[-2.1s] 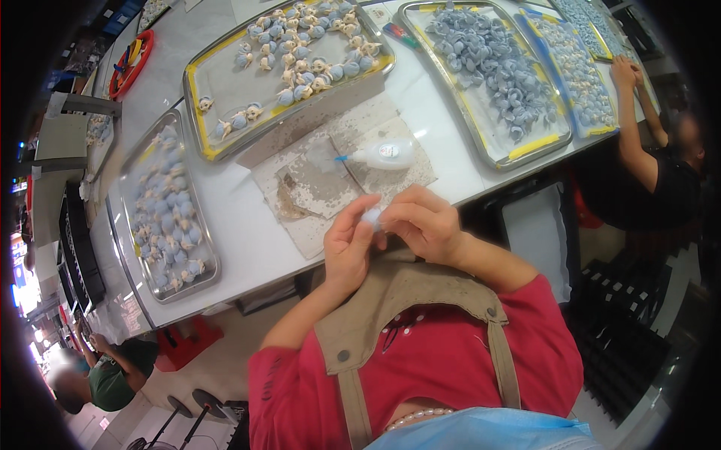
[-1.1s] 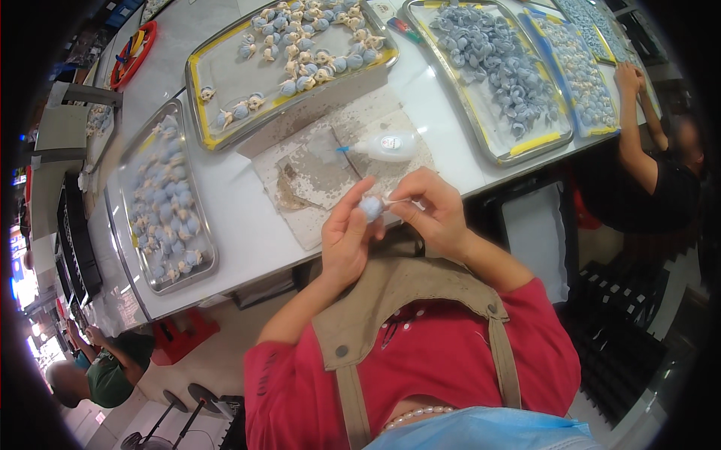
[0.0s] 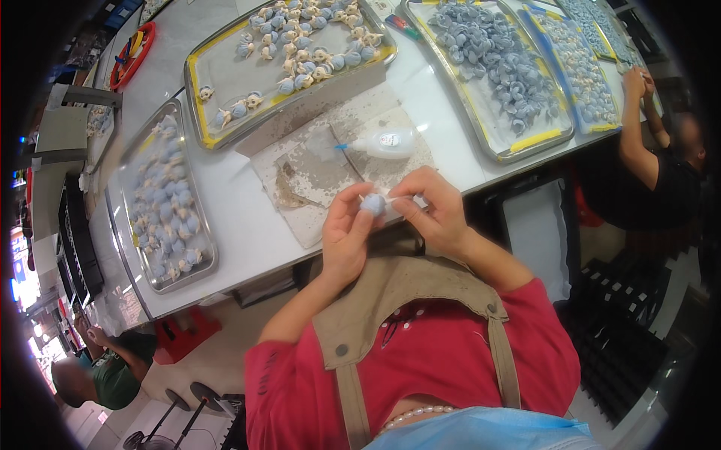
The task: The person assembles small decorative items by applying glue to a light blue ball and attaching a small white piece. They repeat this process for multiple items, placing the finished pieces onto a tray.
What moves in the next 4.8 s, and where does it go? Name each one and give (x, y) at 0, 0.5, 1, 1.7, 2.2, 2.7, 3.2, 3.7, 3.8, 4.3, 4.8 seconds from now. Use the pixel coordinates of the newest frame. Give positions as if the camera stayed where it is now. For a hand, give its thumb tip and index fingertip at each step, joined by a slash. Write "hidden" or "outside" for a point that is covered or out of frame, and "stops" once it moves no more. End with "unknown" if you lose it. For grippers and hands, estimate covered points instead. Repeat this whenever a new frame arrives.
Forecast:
light blue ball-shaped doll head: (373, 205) (350, 206) (335, 225) hidden hidden hidden hidden hidden hidden (310, 299) (331, 285)
thin white stick: (397, 199) (434, 91) hidden hidden hidden hidden hidden hidden hidden hidden hidden
left hand: (368, 211)/(364, 185) (344, 212)/(341, 188) (330, 227)/(329, 209) (294, 234)/(289, 227) (293, 198)/(281, 188) (293, 209)/(274, 197) (286, 231)/(273, 218) (293, 188)/(284, 177) (290, 194)/(281, 183) (323, 289)/(320, 281) (349, 284)/(343, 266)
right hand: (401, 202)/(400, 192) (446, 100)/(448, 85) (451, 120)/(448, 109) (445, 147)/(444, 142) (446, 132)/(445, 124) (452, 132)/(452, 124) (449, 133)/(449, 124) (449, 137)/(447, 130) (447, 139)/(445, 132) (333, 294)/(319, 296) (366, 273)/(355, 260)

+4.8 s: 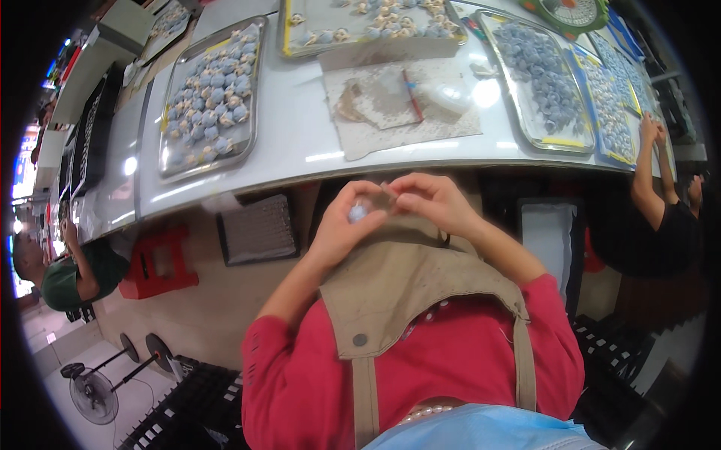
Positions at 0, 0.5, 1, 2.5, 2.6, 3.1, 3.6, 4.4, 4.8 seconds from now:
light blue ball-shaped doll head: (357, 211) (395, 198) (408, 193) (412, 210) (412, 211) (411, 210) (412, 207) (415, 218) (415, 218)
small flat red and grey strip: (388, 190) (430, 183) (436, 182) hidden hidden hidden hidden hidden hidden
left hand: (377, 214)/(376, 196) (399, 205)/(400, 184) (405, 197)/(408, 177) (410, 222)/(415, 197) (410, 223)/(414, 197) (412, 221)/(412, 197) (410, 215)/(412, 192) (411, 223)/(420, 206) (413, 225)/(422, 207)
right hand: (401, 202)/(392, 190) (442, 177)/(416, 179) (442, 184)/(436, 181) (428, 213)/(431, 206) (429, 212)/(432, 207) (432, 207)/(434, 203) (436, 206)/(438, 202) (431, 215)/(434, 212) (429, 217)/(430, 213)

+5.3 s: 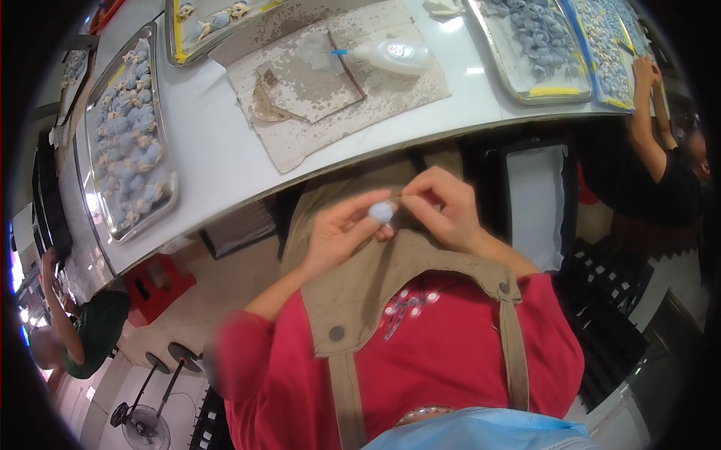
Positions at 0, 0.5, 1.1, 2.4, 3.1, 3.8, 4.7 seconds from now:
light blue ball-shaped doll head: (381, 211) (376, 202) (371, 200) hidden (371, 201) (376, 210) (379, 219)
small flat red and grey strip: (397, 197) (409, 187) (469, 70) (393, 184) (410, 190) (400, 212) (399, 224)
left hand: (375, 220)/(384, 193) (372, 215)/(375, 182) (372, 208)/(368, 177) (368, 181)/(375, 183) (378, 211)/(388, 183) (383, 227)/(379, 191) (389, 228)/(377, 205)
right hand: (407, 200)/(409, 196) (407, 195)/(406, 183) (477, 83)/(481, 68) (407, 191)/(392, 170) (414, 198)/(412, 182) (401, 216)/(404, 201) (400, 227)/(408, 217)

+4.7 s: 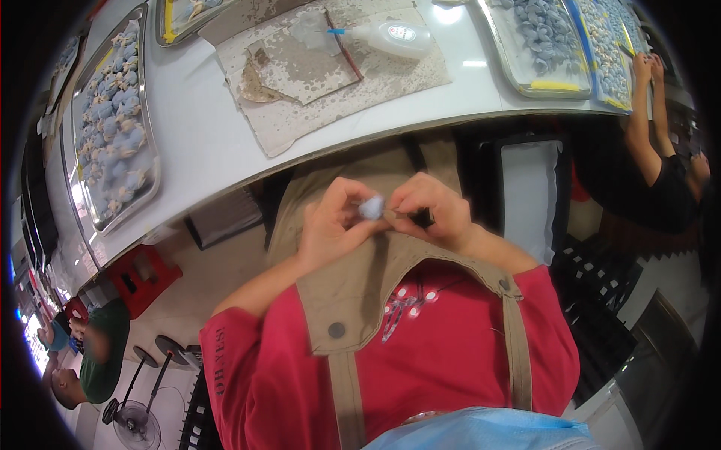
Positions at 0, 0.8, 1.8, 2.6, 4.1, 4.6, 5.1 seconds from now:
small flat red and grey strip: (393, 214) (392, 215) (405, 187) (399, 200) (399, 207) (399, 205) (395, 211)
right hand: (394, 217)/(404, 207) (392, 218)/(403, 206) (412, 193)/(412, 171) (392, 209)/(404, 189) (394, 209)/(399, 194) stops

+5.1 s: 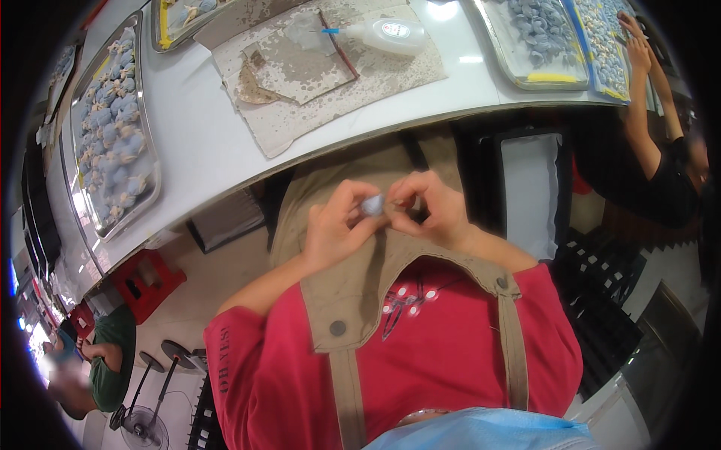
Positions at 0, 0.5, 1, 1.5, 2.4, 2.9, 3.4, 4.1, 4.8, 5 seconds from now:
light blue ball-shaped doll head: (373, 205) (373, 203) (373, 201) (364, 189) (354, 169) (350, 161) (342, 163) (338, 166) stops
small flat red and grey strip: (395, 208) (396, 207) (400, 204) (472, 25) (451, 4) stops
left hand: (383, 215)/(371, 193) (384, 214)/(372, 191) (384, 215)/(373, 188) (376, 204)/(361, 172) (342, 177)/(350, 151) (336, 165)/(344, 144) (341, 183)/(328, 146) (347, 186)/(319, 165) stops
right hand: (392, 208)/(398, 193) (393, 210)/(399, 192) (396, 199)/(406, 185) (461, 34)/(478, 19) (377, 168)/(364, 138) (359, 170)/(341, 143) (347, 132)/(324, 132) (337, 130)/(312, 146) stops

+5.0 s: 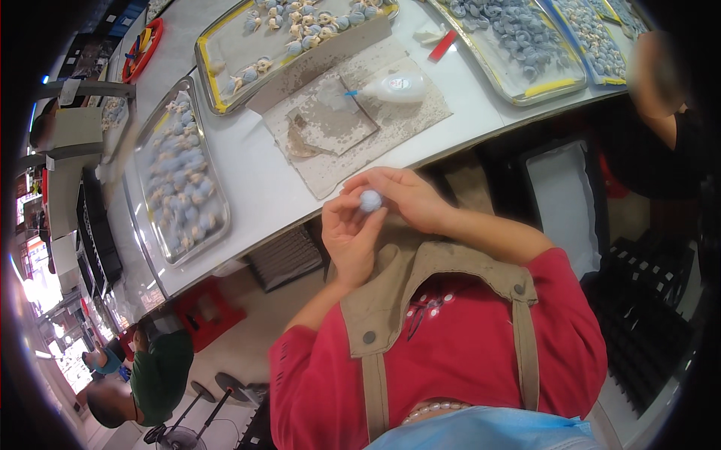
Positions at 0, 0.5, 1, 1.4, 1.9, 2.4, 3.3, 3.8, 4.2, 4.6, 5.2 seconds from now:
left hand: (382, 215)/(356, 200) (383, 216)/(356, 202) (375, 219)/(361, 201) (316, 214)/(308, 210) (303, 180)/(293, 171) (288, 143)/(279, 139) (307, 153)/(298, 149) (294, 159)/(286, 156) (302, 167)/(293, 163) (295, 172)/(286, 170) (323, 210)/(317, 202)
right hand: (369, 174)/(349, 188) (371, 182)/(353, 188) (370, 188)/(356, 194) (372, 208)/(369, 203) (376, 212)/(375, 205) (385, 213)/(385, 206) (372, 202)/(374, 199) (383, 193)/(382, 190) (382, 177)/(379, 172) (387, 149)/(383, 140) (374, 218)/(368, 208)

